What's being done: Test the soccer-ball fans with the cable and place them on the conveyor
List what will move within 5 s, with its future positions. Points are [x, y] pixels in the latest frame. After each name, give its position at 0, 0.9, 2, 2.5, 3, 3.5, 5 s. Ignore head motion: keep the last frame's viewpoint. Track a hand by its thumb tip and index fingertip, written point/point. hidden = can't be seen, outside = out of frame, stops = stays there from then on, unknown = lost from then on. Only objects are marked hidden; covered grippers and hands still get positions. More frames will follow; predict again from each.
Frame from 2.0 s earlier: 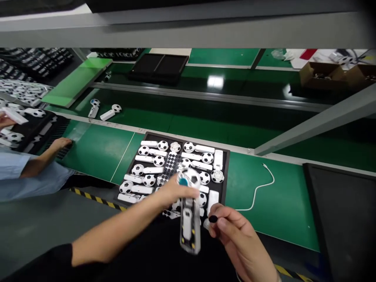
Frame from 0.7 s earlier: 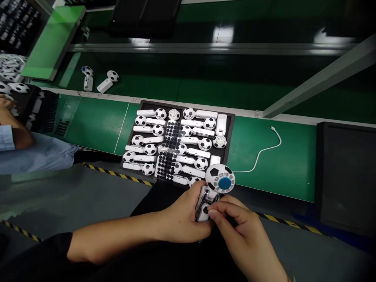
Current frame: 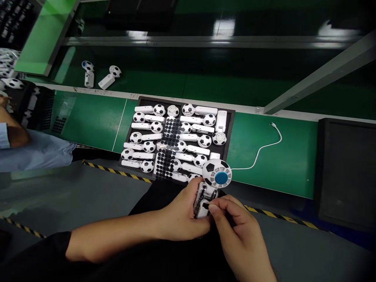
soccer-ball fan: [210, 190] [209, 196] [201, 188] [195, 184] [206, 184] [205, 184] [212, 183]
white charging cable: [261, 147] [261, 147] [256, 155] [234, 195] [236, 203] [226, 190] [219, 203]
round black sticker: [206, 206] [205, 207] [197, 202] hidden hidden hidden [206, 202]
left hand: [210, 220]/[214, 186] [210, 225]/[212, 195] [203, 232]/[210, 178] [202, 192]/[211, 176] [205, 192]/[210, 171] [207, 193]/[214, 176] [214, 226]/[218, 179]
right hand: [212, 205]/[207, 206] [215, 219]/[204, 211] [267, 132]/[271, 130] [249, 189]/[241, 188] [223, 199]/[218, 205] [225, 194]/[220, 203] [218, 205]/[220, 216]

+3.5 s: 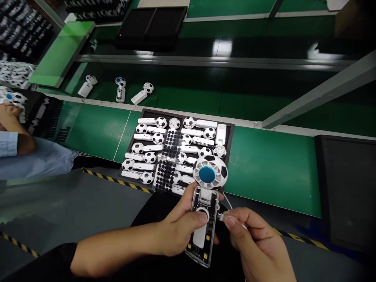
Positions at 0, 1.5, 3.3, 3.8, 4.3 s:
soccer-ball fan: [206, 205] [213, 203] [177, 120] [254, 77] [254, 77]
soccer-ball fan: [142, 93] [142, 93] [142, 93] [178, 87] [215, 87]
white charging cable: [226, 213] [220, 224] hidden hidden hidden
left hand: [207, 214]/[214, 194] [215, 248]/[219, 197] [186, 140]/[179, 131] [183, 94]/[177, 90] [196, 150]/[199, 141]
right hand: [226, 215]/[221, 224] [219, 225]/[221, 237] unknown

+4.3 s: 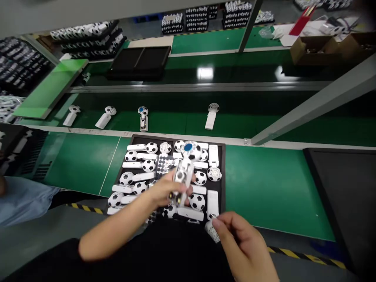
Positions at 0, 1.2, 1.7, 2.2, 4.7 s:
soccer-ball fan: [184, 171] [177, 161] [262, 117] stops
soccer-ball fan: [143, 118] [143, 118] [158, 116] [193, 177] [187, 125]
soccer-ball fan: [106, 117] [106, 117] [106, 117] [106, 117] [179, 172]
left hand: [188, 184]/[191, 172] [185, 164]/[182, 158] [165, 119]/[160, 118] [194, 203]/[196, 172] [190, 200]/[190, 182]

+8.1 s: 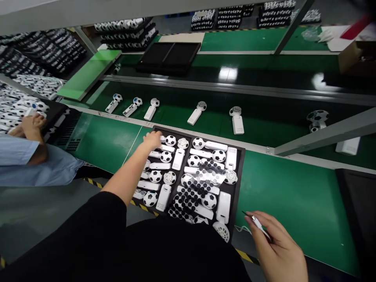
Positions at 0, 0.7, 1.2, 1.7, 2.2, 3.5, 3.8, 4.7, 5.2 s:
soccer-ball fan: [163, 139] [188, 156] [221, 209] [233, 218] [238, 230] [256, 264] [255, 249] [241, 220] [221, 117]
soccer-ball fan: [152, 109] [152, 109] [152, 109] [152, 109] [152, 109] [152, 109] [152, 109] [152, 109] [197, 113]
white charging cable: [256, 224] [240, 222] [240, 235] [248, 248] [253, 271] outside outside [269, 250] hidden
left hand: [166, 140]/[164, 134] [191, 173]/[194, 157] [217, 254]/[230, 209] [222, 264]/[238, 224] outside/[241, 240] [263, 276]/[275, 259] outside/[263, 245] [241, 227]/[238, 207] [214, 116]/[208, 113]
right hand: [250, 222]/[246, 218] [228, 214]/[223, 216] [233, 232]/[223, 228] [244, 245]/[231, 237] [255, 266]/[231, 257] outside outside [275, 249]/[263, 263] unknown

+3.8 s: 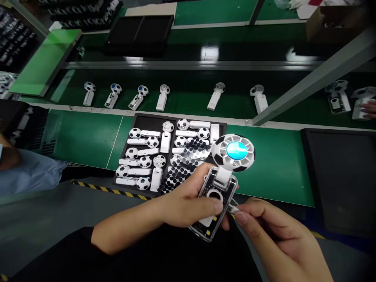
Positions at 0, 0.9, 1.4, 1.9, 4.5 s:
soccer-ball fan: [222, 186] [219, 171] [249, 91] stops
soccer-ball fan: [163, 96] [163, 96] [176, 92] [192, 114] [213, 86]
soccer-ball fan: [138, 97] [138, 97] [138, 97] [138, 97] [186, 98]
white charging cable: [235, 209] [239, 192] hidden hidden [233, 180]
left hand: [229, 208]/[230, 185] [217, 180]/[215, 168] [192, 95]/[187, 93] [185, 129]/[194, 123] [193, 113]/[189, 107]
right hand: [236, 210]/[231, 219] [243, 190]/[235, 202] unknown

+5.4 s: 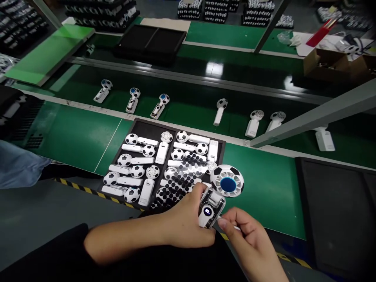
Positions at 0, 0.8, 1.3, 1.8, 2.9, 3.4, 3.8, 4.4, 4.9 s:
soccer-ball fan: [216, 199] [234, 110] stops
soccer-ball fan: [159, 106] [173, 104] [193, 129] [213, 228] [209, 189] [194, 105] [204, 108] stops
soccer-ball fan: [133, 100] [133, 100] [133, 100] [133, 100] [133, 100] [133, 100] [187, 100] [233, 248] outside
white charging cable: [226, 225] [234, 229] [239, 232] [219, 247] [210, 211] [272, 197] [275, 198] [228, 255] outside
left hand: [215, 236]/[213, 201] [185, 105]/[179, 102] [192, 143]/[190, 139] [211, 247]/[208, 206] [199, 209]/[200, 188] [193, 111]/[187, 108] [182, 111]/[178, 110] [211, 269]/[203, 202] outside/[178, 245]

